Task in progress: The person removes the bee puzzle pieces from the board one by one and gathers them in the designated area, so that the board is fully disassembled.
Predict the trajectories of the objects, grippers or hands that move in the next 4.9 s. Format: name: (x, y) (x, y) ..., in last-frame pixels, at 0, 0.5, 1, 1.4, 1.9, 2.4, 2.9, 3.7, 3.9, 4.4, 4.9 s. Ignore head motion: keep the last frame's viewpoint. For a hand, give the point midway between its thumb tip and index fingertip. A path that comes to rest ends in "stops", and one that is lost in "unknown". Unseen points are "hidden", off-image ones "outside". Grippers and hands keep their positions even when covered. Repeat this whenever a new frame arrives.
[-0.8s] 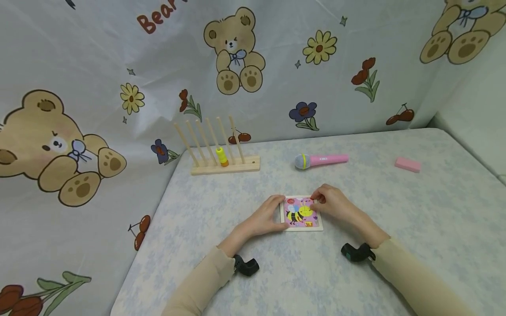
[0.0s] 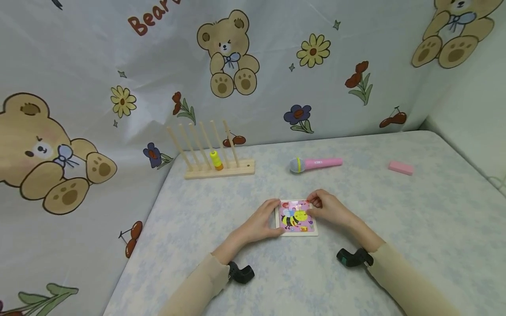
pink corner puzzle piece with bee antenna: (306, 205) (306, 206) (305, 206) (305, 206) (305, 207) (305, 206) (304, 203) (361, 186) (377, 189) (380, 197) (378, 197)
right hand: (312, 207) (311, 207) (310, 207) (309, 206) (309, 206) (309, 205) (310, 201) (367, 186) (385, 189) (387, 195) (385, 188)

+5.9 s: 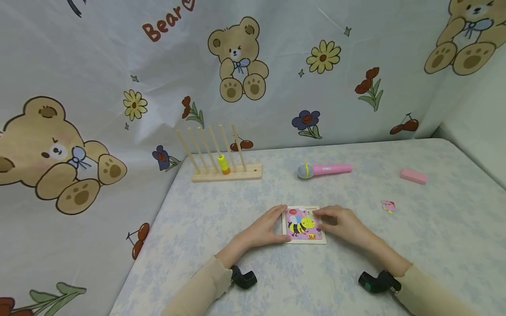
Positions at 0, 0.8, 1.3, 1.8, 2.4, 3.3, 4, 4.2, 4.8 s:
yellow and pink bee face puzzle piece: (312, 224) (312, 222) (312, 222) (312, 222) (312, 222) (331, 208) (394, 216) (394, 223) (395, 224)
right hand: (320, 221) (318, 221) (318, 222) (318, 222) (317, 223) (338, 209) (403, 215) (400, 221) (384, 203)

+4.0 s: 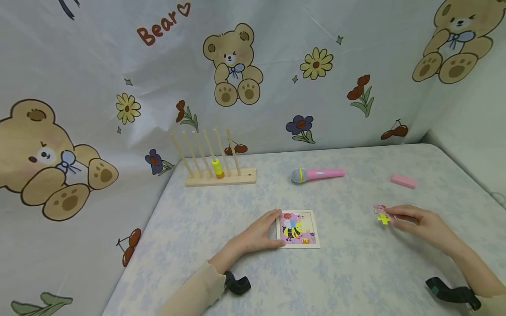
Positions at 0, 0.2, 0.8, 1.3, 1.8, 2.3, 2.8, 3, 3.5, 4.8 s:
pink corner puzzle piece with orange logo: (309, 239) (309, 239) (309, 239) (309, 239) (309, 239) (309, 239) (309, 239) (309, 239) (308, 240) (359, 228)
right hand: (394, 218) (392, 224) (376, 207) (317, 231) (314, 238) (313, 239) (312, 238) (312, 238) (312, 238) (361, 226)

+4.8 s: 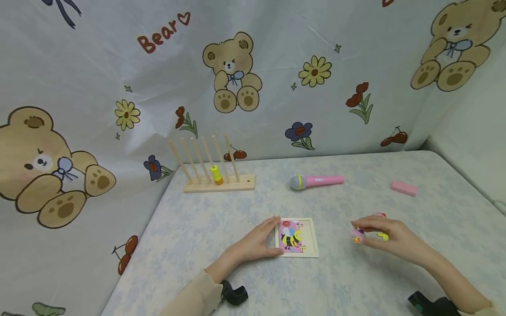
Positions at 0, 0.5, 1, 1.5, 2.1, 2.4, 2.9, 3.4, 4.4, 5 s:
pink corner puzzle piece with orange logo: (358, 236) (391, 251) stops
pink edge puzzle piece with blue wing tip: (295, 226) (295, 226) (295, 226) (295, 226) (295, 226) (295, 226) (293, 225) (293, 224) (295, 213) (345, 200)
right hand: (360, 234) (396, 249) (397, 254) (399, 236) (312, 222) (303, 223) (301, 225) (302, 224) (307, 213) (356, 199)

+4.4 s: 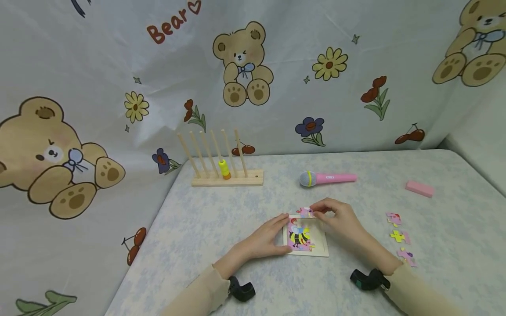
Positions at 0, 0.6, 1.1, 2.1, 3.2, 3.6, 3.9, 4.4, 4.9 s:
pink edge puzzle piece with blue wing tip: (305, 212) (358, 200) (366, 210) stops
right hand: (318, 213) (369, 200) (376, 208) (326, 213) (309, 232) stops

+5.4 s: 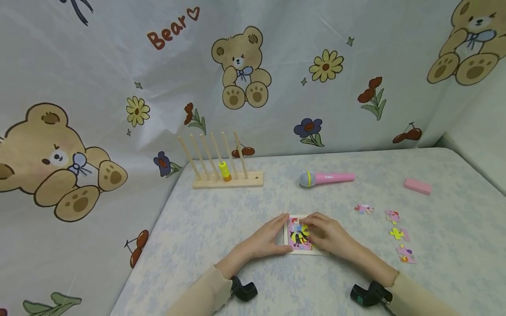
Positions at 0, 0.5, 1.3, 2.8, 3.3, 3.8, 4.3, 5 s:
yellow and black striped puzzle piece with blue wing: (304, 230) (304, 226) (364, 213) hidden (371, 225) stops
pink edge puzzle piece with bee belly and legs: (306, 246) (306, 246) (306, 246) (306, 246) (306, 246) (305, 245) (307, 243) (320, 232)
right hand: (308, 231) (310, 224) (370, 213) (346, 220) (311, 239) (310, 246) (309, 246) (326, 233)

